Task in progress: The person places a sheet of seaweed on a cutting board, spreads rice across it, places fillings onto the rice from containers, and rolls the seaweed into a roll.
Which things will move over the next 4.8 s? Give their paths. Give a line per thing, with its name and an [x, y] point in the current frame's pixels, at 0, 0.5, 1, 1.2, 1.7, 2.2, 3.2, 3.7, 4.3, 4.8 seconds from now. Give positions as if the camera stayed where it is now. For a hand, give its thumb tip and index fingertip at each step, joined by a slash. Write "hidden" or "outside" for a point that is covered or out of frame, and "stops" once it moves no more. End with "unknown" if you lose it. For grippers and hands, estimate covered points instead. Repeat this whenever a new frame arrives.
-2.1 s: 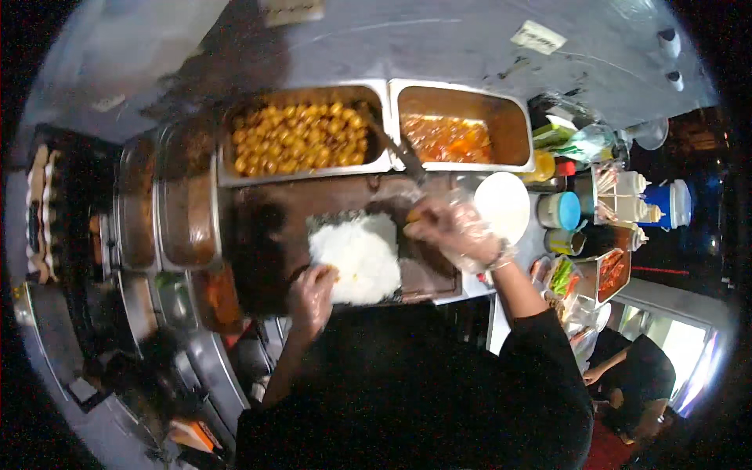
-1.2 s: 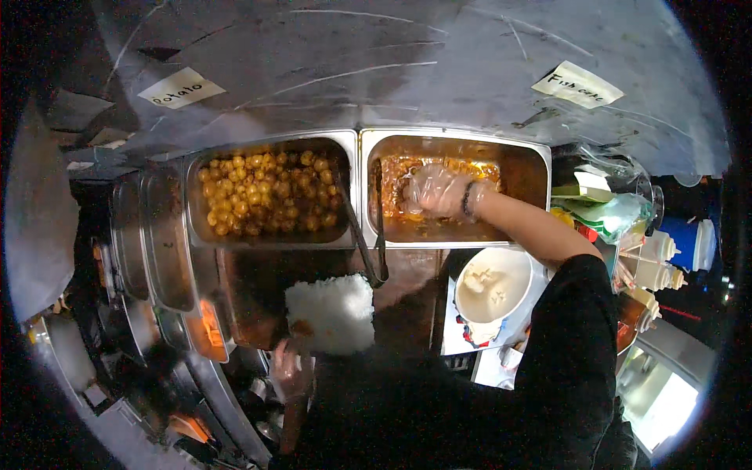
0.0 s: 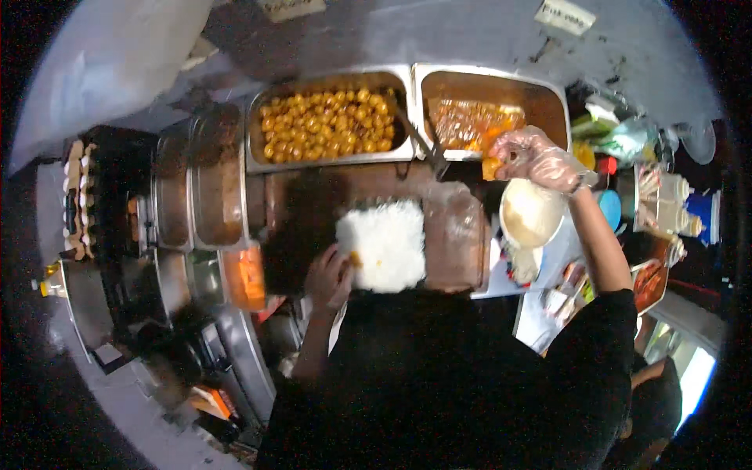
fish cake piece: [491, 167] [371, 254] stops
fish cake piece: hidden hidden hidden hidden hidden [489, 126] [413, 251] [399, 253] stops
left hand: [350, 268]/[345, 254] [360, 259]/[359, 254] [367, 267]/[364, 256] [365, 268]/[363, 258] [358, 274]/[353, 261] [351, 261]/[346, 254] [402, 262]/[402, 256] [393, 269]/[394, 257] [384, 264]/[383, 251] [377, 270]/[372, 256]
right hand: [498, 178]/[491, 158] [386, 257]/[376, 247] [450, 233]/[439, 215] [499, 128]/[494, 116] [451, 141]/[456, 142] [484, 132]/[484, 125] [419, 251]/[424, 246] [467, 127]/[461, 121] [460, 140]/[462, 140] [484, 125]/[482, 123]

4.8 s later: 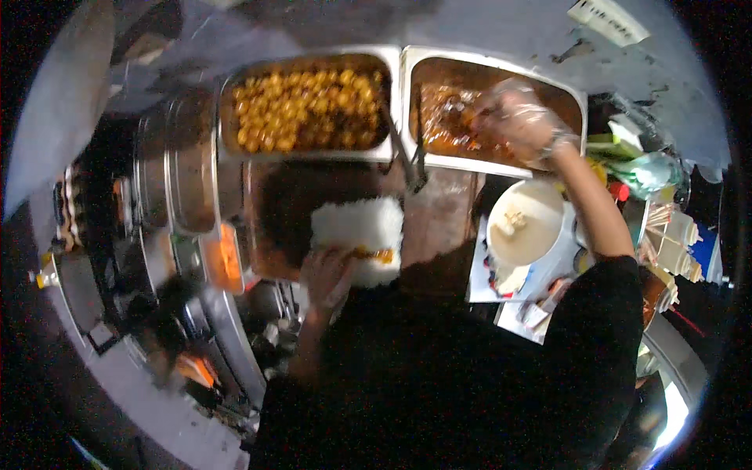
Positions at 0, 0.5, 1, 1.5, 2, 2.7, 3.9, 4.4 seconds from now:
fish cake piece: [476, 122] [388, 242] [388, 234] [380, 253] stops
bunch of carrot sticks: hidden hidden hidden hidden [246, 227] [240, 251] [378, 220] [368, 230]
left hand: [352, 263]/[348, 250] [339, 260]/[341, 249] [301, 280]/[300, 273] [253, 250]/[253, 238] [256, 245]/[254, 233] [243, 258]/[245, 239] [334, 220]/[331, 207] [331, 232]/[333, 227]
right hand: [484, 122]/[481, 119] [394, 251]/[394, 247] [397, 232]/[393, 223] [391, 230]/[384, 220] [335, 268]/[335, 255] [254, 273]/[255, 249] [401, 224]/[403, 215] [421, 239]/[421, 227]

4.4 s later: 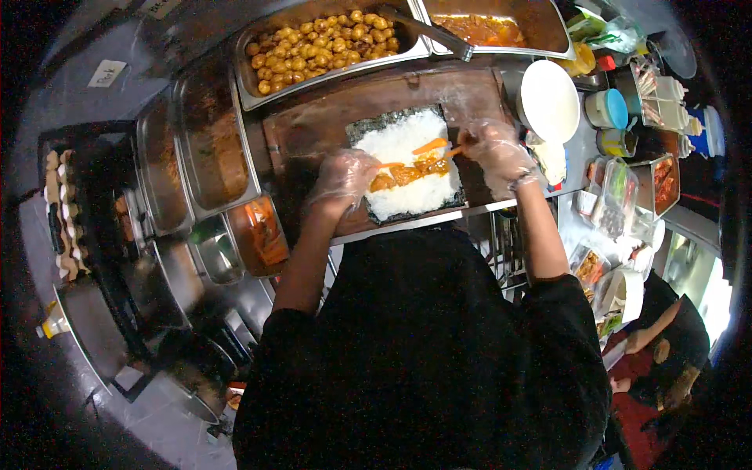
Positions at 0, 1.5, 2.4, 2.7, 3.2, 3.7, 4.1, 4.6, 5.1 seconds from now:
bunch of carrot sticks: [414, 155] [407, 157] [433, 151] stops
clump of cooked beef: hidden hidden hidden [227, 78] [322, 114] [399, 170] stops
left hand: [375, 170]/[375, 166] [372, 156]/[375, 147] [270, 249]/[266, 238] [262, 247]/[258, 236] [311, 229]/[310, 210] [396, 190]/[388, 143] [407, 188]/[395, 159] [399, 183]/[392, 168] [392, 182]/[388, 171]
right hand: [466, 147]/[462, 138] [447, 154]/[433, 141] [265, 71]/[256, 68] [221, 76]/[217, 69] [342, 115]/[324, 104] [401, 176]/[398, 157] [418, 175]/[415, 165] [427, 176]/[421, 164] [427, 177]/[419, 165]

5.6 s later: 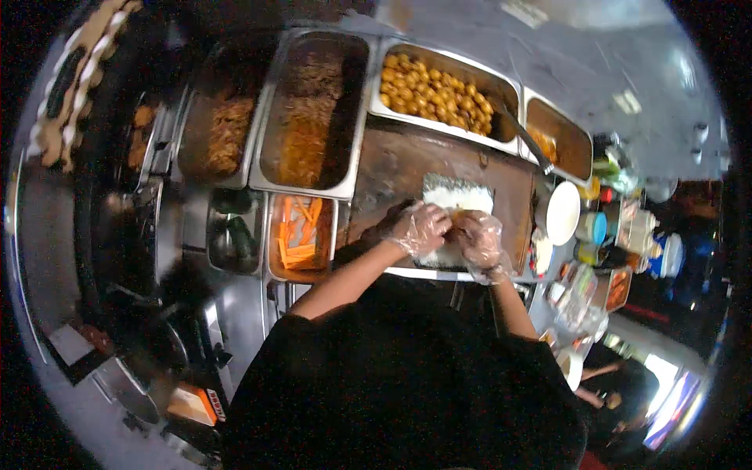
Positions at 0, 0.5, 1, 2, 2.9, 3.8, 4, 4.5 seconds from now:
clump of cooked beef: hidden hidden [340, 83] [499, 238] [496, 240] [499, 240] [502, 244] [509, 244]
left hand: [443, 243]/[446, 222] [406, 246]/[408, 219] [398, 248]/[402, 230] [468, 242]/[467, 226] [426, 243]/[434, 213] [477, 242]/[474, 223] [471, 228]/[468, 220] [474, 249]/[466, 232]
right hand: [458, 234]/[455, 219] [353, 94]/[346, 82] [367, 77]/[359, 68] [478, 235]/[481, 228] [481, 248]/[482, 228] [485, 234]/[485, 224] [482, 239]/[486, 227] [488, 240]/[490, 225]

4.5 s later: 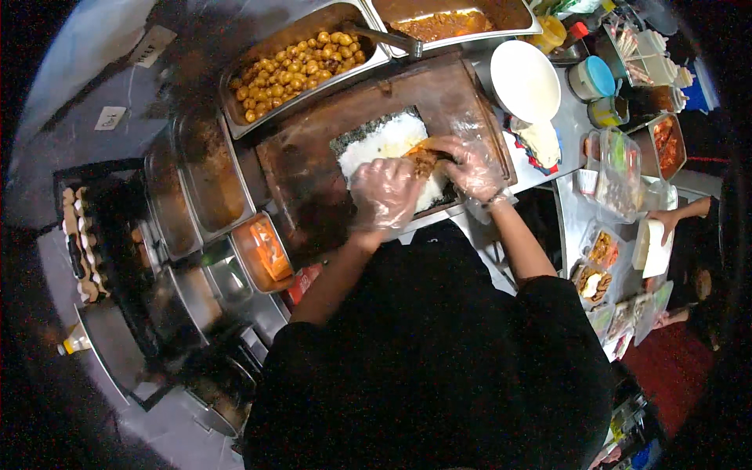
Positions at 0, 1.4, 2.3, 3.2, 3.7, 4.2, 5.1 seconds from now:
clump of cooked beef: hidden hidden [381, 178] [397, 176] [397, 176] hidden hidden
clump of cooked beef: [423, 166] [388, 181] [396, 176] [405, 175] [405, 175] [408, 173] [413, 170]
left hand: [425, 182]/[409, 170] [391, 187]/[384, 158] [367, 191]/[362, 189] [408, 192]/[386, 149] [411, 197]/[391, 148] [433, 191]/[435, 144] [414, 191]/[406, 179]
right hand: [441, 162]/[430, 146] [413, 185]/[397, 155] [432, 171]/[420, 163] [411, 186]/[396, 152] [447, 174]/[440, 153] [452, 200]/[458, 184] [426, 192]/[422, 173]

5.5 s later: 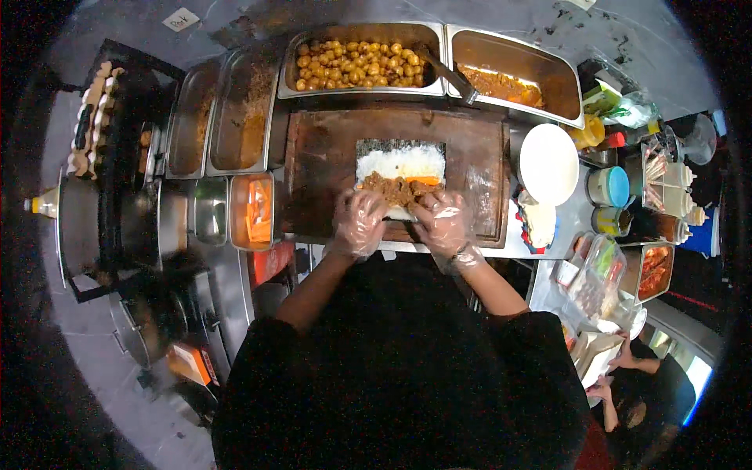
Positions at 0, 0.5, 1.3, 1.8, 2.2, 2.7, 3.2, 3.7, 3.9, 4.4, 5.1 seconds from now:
left hand: [383, 223]/[385, 209] [396, 201]/[399, 191] [398, 189]/[393, 182] [398, 190]/[390, 184] [394, 181]/[387, 172] [407, 211]/[407, 176] [407, 200]/[406, 171] [409, 197]/[407, 167] [411, 197]/[410, 168] [414, 197]/[412, 168] [402, 197]/[399, 166]
right hand: [421, 225]/[415, 208] [417, 201]/[418, 193] [421, 185]/[421, 184] [420, 188]/[421, 182] [415, 179]/[416, 175] [412, 174]/[416, 170] [448, 213]/[452, 194] [452, 212]/[449, 211] [418, 150]/[419, 144] [445, 157]/[437, 142] [415, 195]/[418, 171]

